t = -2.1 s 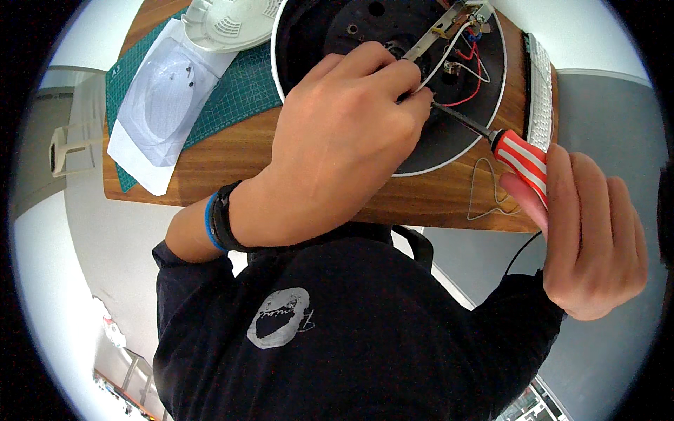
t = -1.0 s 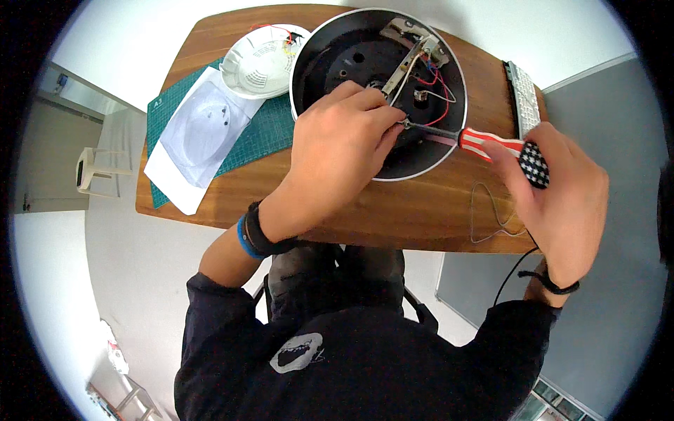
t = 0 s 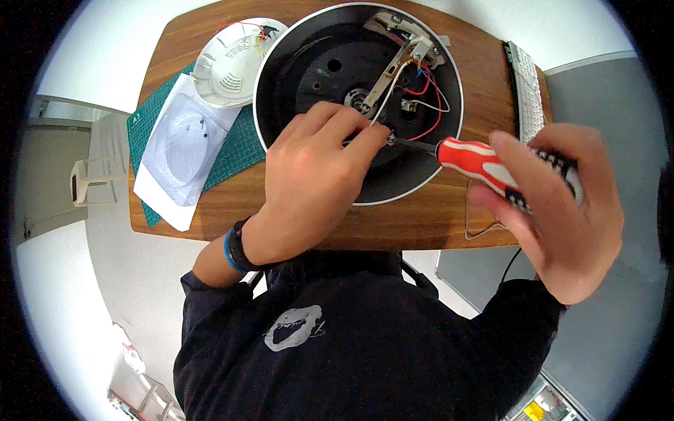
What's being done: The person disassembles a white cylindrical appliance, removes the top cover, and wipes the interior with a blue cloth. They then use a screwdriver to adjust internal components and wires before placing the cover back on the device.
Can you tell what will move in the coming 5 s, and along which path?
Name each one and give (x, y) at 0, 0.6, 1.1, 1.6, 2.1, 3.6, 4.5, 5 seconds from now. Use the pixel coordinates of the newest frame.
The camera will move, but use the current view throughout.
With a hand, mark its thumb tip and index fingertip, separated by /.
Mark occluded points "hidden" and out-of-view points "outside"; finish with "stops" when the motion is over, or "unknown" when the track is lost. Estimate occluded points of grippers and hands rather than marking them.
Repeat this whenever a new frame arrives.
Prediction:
screwdriver with stars-and-stripes handle: (476, 161) (476, 160) (481, 153) (478, 154) (466, 160) (491, 152) (486, 137) (479, 122)
white wire: (388, 93) (395, 95) (392, 92) (392, 91) (392, 88) (384, 81) (378, 76) (380, 106)
left hand: (364, 149)/(377, 134) (369, 148)/(381, 136) (373, 146)/(386, 131) (373, 143)/(384, 129) (369, 142)/(380, 127) (379, 141)/(380, 125) (374, 136)/(376, 120) (373, 151)/(377, 132)
right hand: (487, 194)/(501, 139) (479, 183)/(520, 136) (486, 197)/(520, 129) (491, 205)/(504, 157) (486, 217)/(474, 200) (506, 171)/(524, 153) (512, 140)/(525, 123) (500, 146)/(508, 109)

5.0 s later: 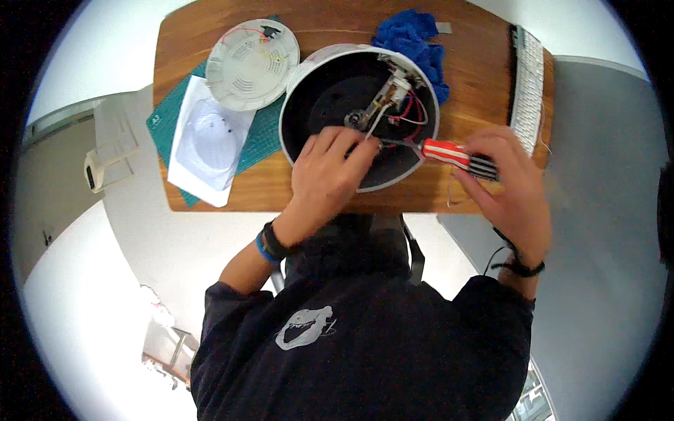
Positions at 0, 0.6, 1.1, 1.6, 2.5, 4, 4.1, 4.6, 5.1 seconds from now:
screwdriver with stars-and-stripes handle: (447, 153) (445, 128) (476, 83) (486, 92) (481, 94) (466, 86) (466, 86) (479, 110) (472, 97)
white wire: (376, 120) (385, 74) (416, 36) (420, 43) (421, 43) (429, 46) (428, 47) stops
left hand: (369, 155)/(372, 144) (388, 113)/(387, 101) (418, 72)/(417, 62) (419, 78)/(422, 66) (422, 76)/(423, 65) (423, 74)/(421, 70) (423, 74)/(420, 70) (421, 77)/(422, 72) (418, 78)/(420, 73)
right hand: (461, 170)/(470, 148) (451, 142)/(461, 126) (481, 98)/(487, 82) (493, 105)/(497, 92) (487, 106)/(491, 96) (472, 97)/(473, 101) (472, 97)/(473, 102) (487, 102)/(469, 111) (477, 110)/(477, 100)

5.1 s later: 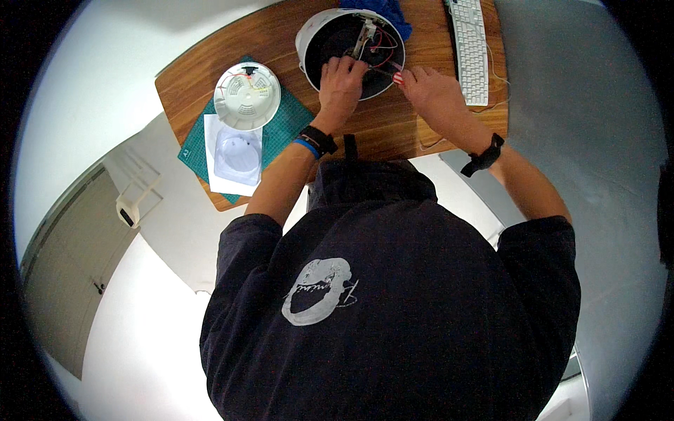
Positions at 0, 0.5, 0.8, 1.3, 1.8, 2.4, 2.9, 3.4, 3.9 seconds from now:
right hand: (405, 87)/(405, 79) (411, 96)/(410, 80) (408, 90)/(404, 72) (413, 96)/(404, 76) (421, 90)/(418, 75) (420, 91)/(422, 72) (416, 86)/(418, 64) (409, 86)/(412, 61) (412, 83)/(416, 57)

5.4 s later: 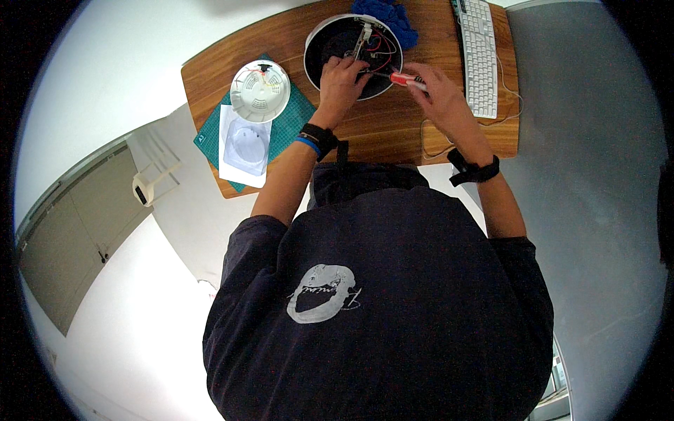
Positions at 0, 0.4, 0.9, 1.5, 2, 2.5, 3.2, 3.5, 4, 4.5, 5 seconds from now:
screwdriver with stars-and-stripes handle: (401, 79) (402, 80) (404, 81) (404, 81) (404, 79) (413, 84) (408, 91) (406, 92) (403, 95) (400, 91) (403, 85)
white wire: (359, 51) (359, 51) (360, 52) (359, 52) (358, 52) (351, 50) (353, 51) (355, 50) (355, 55) (353, 60) (345, 59)
left hand: (367, 76)/(366, 66) (368, 77)/(366, 66) (368, 77)/(367, 66) (366, 78)/(366, 67) (367, 78)/(366, 71) (362, 78)/(364, 71) (361, 80)/(360, 72) (365, 79)/(361, 73) (368, 86)/(364, 80) (361, 96)/(360, 90) (355, 92)/(355, 86)
right hand: (411, 91)/(410, 65) (414, 91)/(411, 66) (409, 93)/(406, 70) (414, 88)/(413, 66) (414, 88)/(418, 68) (421, 95)/(430, 83) (418, 99)/(425, 87) (415, 99)/(425, 90) (414, 103)/(422, 92) (407, 101)/(414, 87) (403, 96)/(408, 76)

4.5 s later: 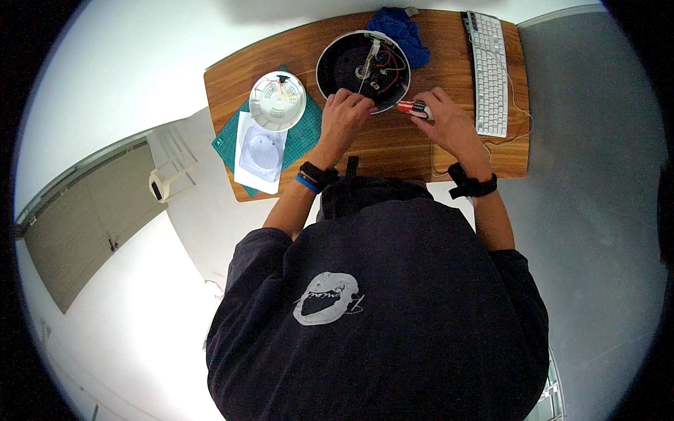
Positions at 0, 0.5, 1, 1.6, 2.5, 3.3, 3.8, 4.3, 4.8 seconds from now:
screwdriver with stars-and-stripes handle: (408, 107) (409, 101) (422, 95) (377, 93) (379, 89) (381, 83) (380, 83) (375, 94) (381, 109)
white wire: (364, 76) (356, 75) (354, 79) (357, 69) (357, 71) (358, 74) (358, 74) (354, 81) (353, 85)
left hand: (370, 111)/(370, 105) (365, 107)/(365, 101) (353, 104)/(348, 103) (364, 99)/(363, 93) (362, 103)/(361, 100) (361, 100)/(358, 94) (361, 100)/(360, 96) (356, 105)/(356, 100) (357, 113)/(358, 109)
right hand: (414, 117)/(421, 103) (409, 112)/(414, 93) (416, 91)/(424, 79) (365, 106)/(363, 91) (366, 102)/(364, 92) (365, 97)/(369, 94) (364, 97)/(364, 91) (361, 106)/(362, 97) (366, 113)/(368, 105)

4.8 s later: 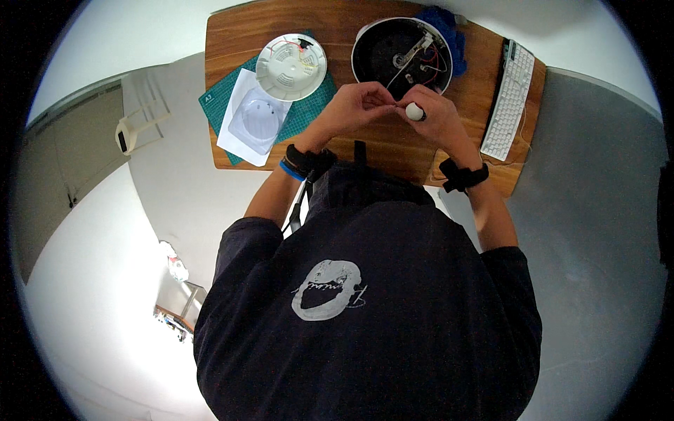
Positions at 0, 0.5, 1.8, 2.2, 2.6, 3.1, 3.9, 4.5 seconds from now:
screwdriver with stars-and-stripes handle: (416, 113) (419, 125) (414, 119) (399, 127) (401, 127) (394, 124) stops
clear plastic tray: (258, 117) (258, 117) (258, 117) (258, 117) (258, 117) (256, 119) (306, 117) (309, 118)
left hand: (391, 109)/(390, 104) (391, 120)/(392, 115) (305, 82)/(302, 79) (302, 81)/(299, 79) (301, 85)/(297, 84) (283, 108)/(279, 109) (306, 118)/(305, 115) (314, 122)/(315, 117)
right hand: (399, 112)/(404, 104) (403, 126)/(402, 115) (397, 119)/(394, 107) (387, 127)/(382, 118) (392, 132)/(384, 119) (381, 128)/(376, 117) stops

